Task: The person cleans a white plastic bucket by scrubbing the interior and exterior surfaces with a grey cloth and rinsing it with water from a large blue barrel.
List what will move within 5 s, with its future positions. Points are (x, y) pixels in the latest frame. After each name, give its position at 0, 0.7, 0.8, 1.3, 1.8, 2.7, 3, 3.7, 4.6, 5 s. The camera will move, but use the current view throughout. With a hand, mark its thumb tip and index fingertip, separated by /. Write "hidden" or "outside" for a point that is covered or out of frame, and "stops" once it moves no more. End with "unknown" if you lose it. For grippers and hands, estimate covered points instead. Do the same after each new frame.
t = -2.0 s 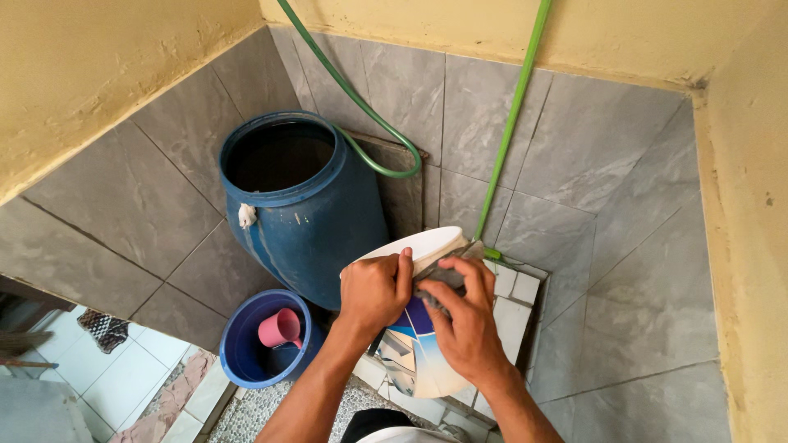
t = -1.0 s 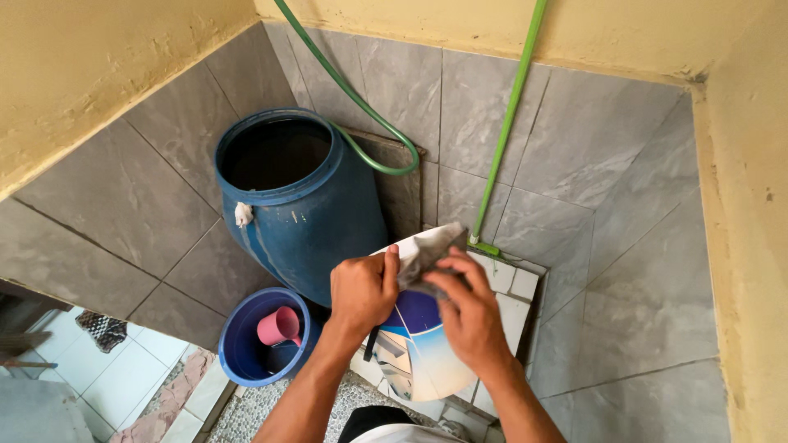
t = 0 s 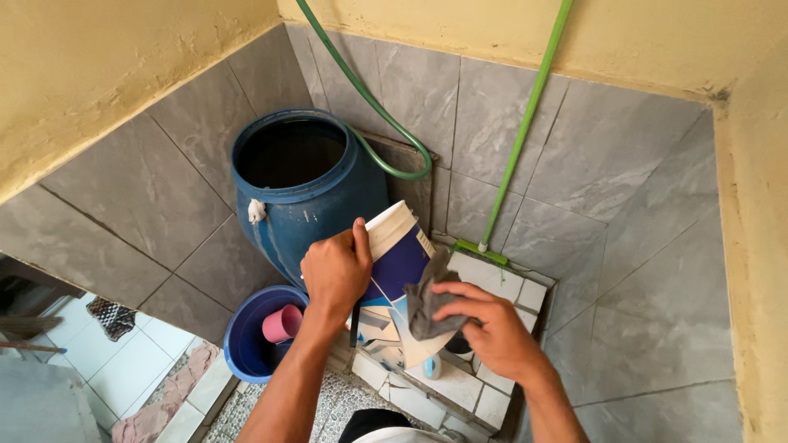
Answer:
white plastic bucket with blue label: (396, 285) (401, 291) (397, 283) (394, 267) (401, 280) (420, 289) (423, 304) (397, 283) (414, 304) (420, 312)
grey cloth: (431, 302) (442, 279) (444, 283) (433, 289) (437, 287) (417, 286) (458, 267) (421, 287) (424, 290) (450, 271)
left hand: (362, 219)/(358, 248) (378, 221)/(378, 250) (359, 213)/(364, 243) (348, 197)/(353, 223) (385, 213)/(367, 242) (399, 226)/(381, 258) (402, 232)/(382, 260) (370, 219)/(355, 252) (389, 235)/(373, 269) (389, 239)/(371, 272)
right hand: (467, 323)/(439, 314) (422, 306)/(442, 270) (435, 299)/(444, 270) (433, 322)/(420, 297) (435, 320)/(427, 297) (412, 324)/(404, 300) (449, 276)/(448, 253) (418, 327)/(409, 310) (420, 320)/(422, 290) (445, 289)/(445, 265)

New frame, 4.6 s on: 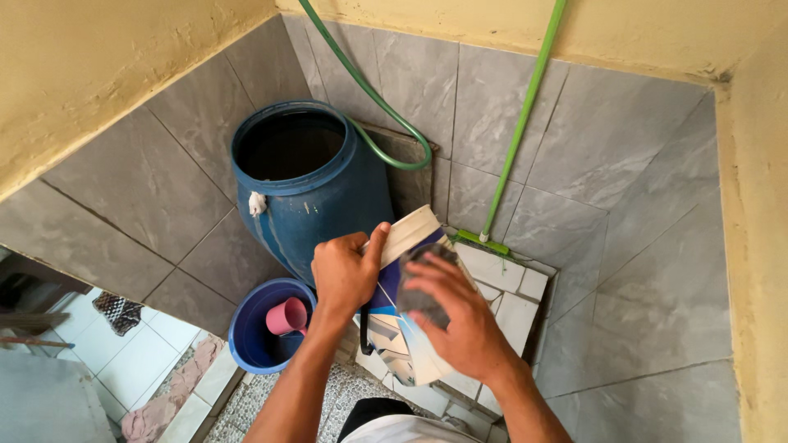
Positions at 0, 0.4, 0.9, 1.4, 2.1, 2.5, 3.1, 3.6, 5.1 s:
white plastic bucket with blue label: (411, 295) (417, 303) (423, 309) (425, 314) (433, 321) (427, 321) (445, 334) (442, 334) (424, 315)
grey cloth: (421, 281) (447, 262) (458, 255) (445, 264) (493, 258) (473, 262) (523, 265) (495, 262) (463, 258)
left hand: (386, 227)/(370, 260) (386, 231)/(368, 264) (396, 234)/(388, 264) (407, 239)/(402, 266) (402, 247)/(385, 281) (405, 250)/(382, 282) (415, 284)/(387, 292) (447, 284)/(409, 300) (423, 247)/(405, 276)
right hand: (417, 311)/(419, 281) (442, 280)/(442, 256) (449, 272)/(452, 250) (434, 293)/(428, 274) (483, 259)/(480, 242) (470, 275)/(464, 257) (518, 262)/(515, 251) (492, 258)/(493, 247) (454, 268)/(455, 255)

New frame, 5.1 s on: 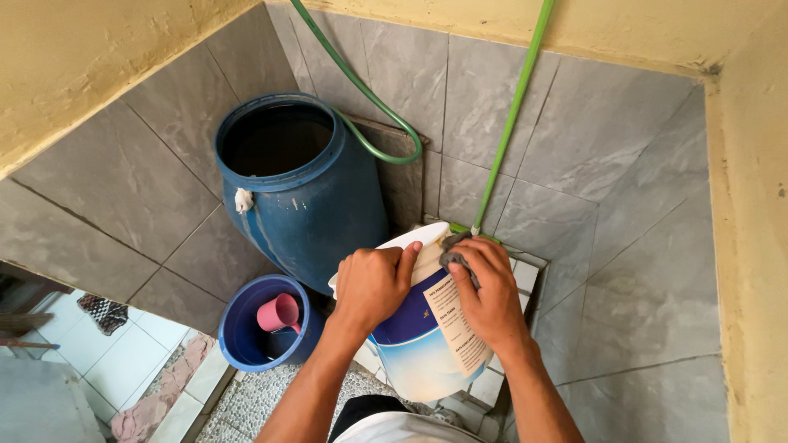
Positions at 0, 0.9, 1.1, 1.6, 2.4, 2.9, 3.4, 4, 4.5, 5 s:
white plastic bucket with blue label: (419, 314) (411, 301) (403, 289) (404, 284) (397, 280) (402, 290) (411, 300) (406, 292) stops
grey cloth: (457, 256) (460, 260) (433, 258) (423, 265) (445, 262) (447, 255) (454, 255) (440, 254) (441, 249) (431, 263)
left hand: (417, 245)/(399, 274) (403, 233)/(383, 261) (399, 222)/(383, 250) (384, 210)/(373, 242) (370, 206)/(363, 234) (378, 213)/(369, 244) (402, 225)/(385, 256) (403, 225)/(386, 255) (397, 223)/(382, 254) (395, 217)/(383, 246)
right hand: (448, 266)/(449, 252) (448, 268)/(447, 249) (423, 298)/(418, 274) (410, 308)/(403, 285) (435, 275)/(436, 250) (445, 269)/(447, 248) (446, 268)/(446, 244) (433, 276)/(430, 254) (431, 273)/(430, 249) (422, 288)/(417, 267)

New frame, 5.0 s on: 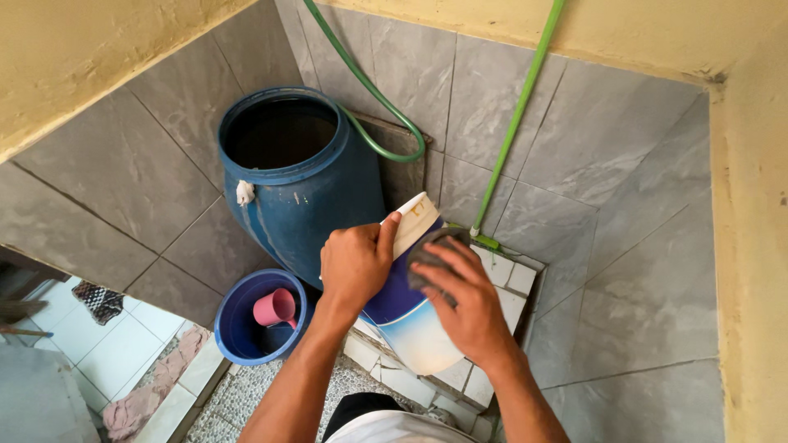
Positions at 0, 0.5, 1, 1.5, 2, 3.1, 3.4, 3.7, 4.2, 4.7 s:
white plastic bucket with blue label: (404, 285) (413, 290) (404, 264) (397, 266) (397, 267) (423, 303) (418, 298) (423, 304) (429, 326) (430, 313)
grey cloth: (433, 262) (435, 263) (467, 252) (473, 259) (470, 266) (480, 252) (465, 256) (465, 254) (512, 257) (508, 256)
left hand: (398, 215)/(386, 243) (401, 218)/(383, 249) (406, 225)/(378, 258) (399, 235)/(368, 268) (392, 228)/(365, 261) (413, 248)/(394, 281) (414, 246)/(395, 280) (413, 249)/(394, 282) (392, 268)/(357, 290) (430, 283)/(395, 290)
right hand: (424, 287)/(419, 265) (431, 295)/(425, 269) (458, 258)/(464, 238) (466, 261)/(469, 242) (462, 272)/(462, 252) (476, 258)/(476, 238) (457, 273)/(454, 257) (458, 279)/(454, 263) (511, 254)/(502, 246) (512, 256)/(506, 247)

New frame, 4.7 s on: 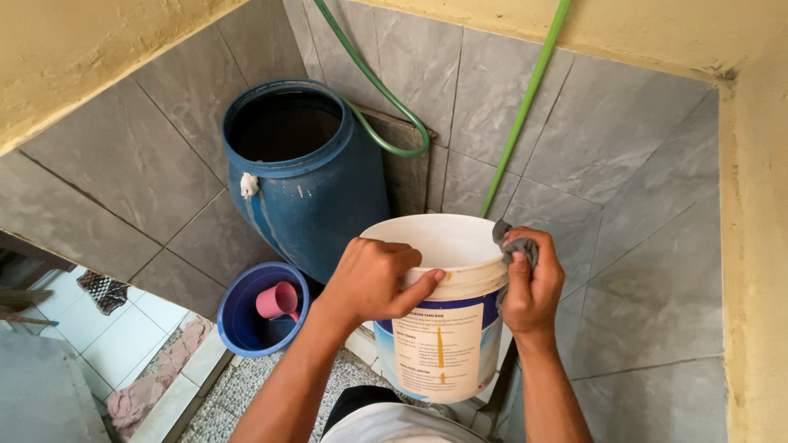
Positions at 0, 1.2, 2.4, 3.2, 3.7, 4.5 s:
white plastic bucket with blue label: (436, 308) (427, 305) (415, 293) (411, 290) (401, 278) (389, 243)
grey cloth: (515, 251) (462, 245) (443, 248) (451, 257) (449, 252) (421, 286)
left hand: (436, 277)/(401, 284) (434, 234)/(412, 265) (418, 226)/(402, 251) (405, 218)/(391, 243) (384, 204)/(371, 235) (386, 191)/(368, 223)
right hand: (520, 251)/(513, 242) (458, 270)/(457, 253) (435, 279)/(433, 259) (443, 262)/(442, 242) (442, 272)/(442, 244) (435, 327)/(419, 324)

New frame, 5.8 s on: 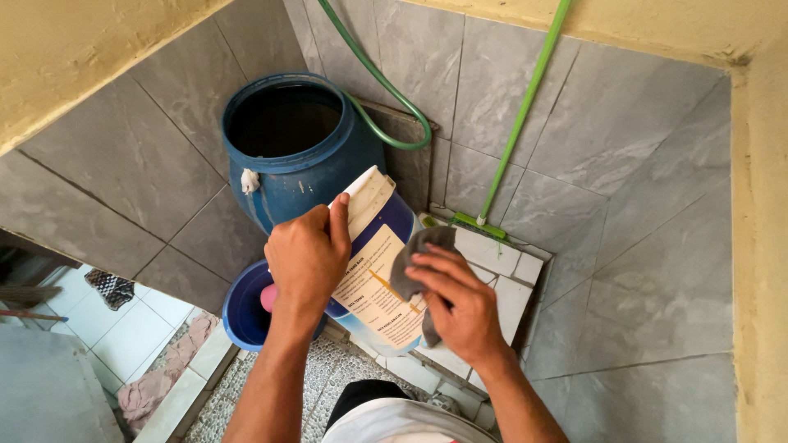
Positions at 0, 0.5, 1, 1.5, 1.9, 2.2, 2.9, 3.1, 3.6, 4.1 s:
white plastic bucket with blue label: (376, 263) (383, 269) (389, 280) (398, 296) (403, 309) (404, 311) (416, 310) (417, 309) (415, 314) (417, 322)
grey cloth: (420, 268) (415, 274) (423, 275) (439, 279) (444, 276) (442, 282) (444, 278) (464, 278) stops
left hand: (341, 195)/(330, 234) (357, 200)/(344, 236) (369, 212)/(355, 244) (371, 225)/(365, 252) (381, 238)/(375, 269) (388, 241)/(383, 274) (400, 246)/(393, 281) (396, 249)/(390, 281) (396, 253)/(390, 286) (402, 260)/(393, 295)
right hand: (425, 289)/(411, 273) (423, 294)/(412, 275) (428, 282)/(419, 259) (440, 264)/(440, 241) (444, 263)/(442, 240) (443, 270)/(438, 249) (452, 282)/(441, 264) (462, 262)/(459, 241) (462, 258)/(461, 237) (459, 261)/(454, 242)

